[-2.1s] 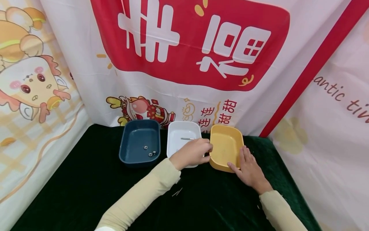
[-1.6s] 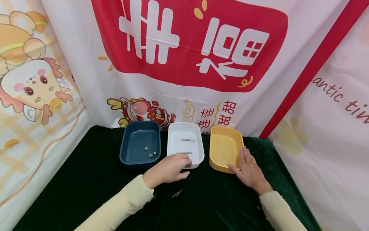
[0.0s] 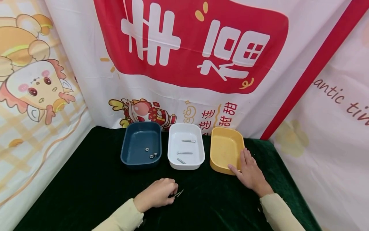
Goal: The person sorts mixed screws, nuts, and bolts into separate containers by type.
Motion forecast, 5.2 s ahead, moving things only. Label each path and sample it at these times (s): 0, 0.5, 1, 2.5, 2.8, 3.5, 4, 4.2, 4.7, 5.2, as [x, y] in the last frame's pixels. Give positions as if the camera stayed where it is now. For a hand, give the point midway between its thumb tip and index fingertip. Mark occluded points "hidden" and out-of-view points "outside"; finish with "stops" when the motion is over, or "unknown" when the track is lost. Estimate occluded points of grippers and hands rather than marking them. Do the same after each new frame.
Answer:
thin metal screw: [176, 194] [177, 194] [178, 190] [210, 161] [215, 158] [221, 152] [218, 153] [217, 153] stops
left hand: [171, 198] [171, 195] [172, 191] [204, 162] [208, 158] [214, 152] [218, 150] [216, 150] [206, 155] [191, 173]

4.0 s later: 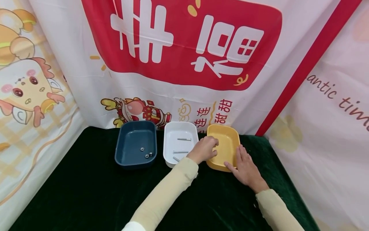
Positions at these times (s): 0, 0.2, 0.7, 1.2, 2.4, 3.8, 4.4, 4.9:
thin metal screw: [178, 193] [178, 193] [178, 193] [178, 193] [178, 193] [181, 191] [193, 184] [205, 174]
left hand: [214, 148] [212, 148] [201, 153] [187, 172] [175, 196] [176, 194] [187, 187] [197, 176]

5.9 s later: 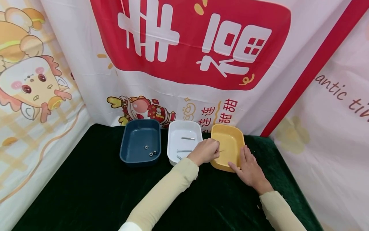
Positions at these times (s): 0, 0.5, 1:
thin metal screw: [221, 151] [219, 159] [219, 159]
left hand: [213, 153] [218, 149] [210, 146]

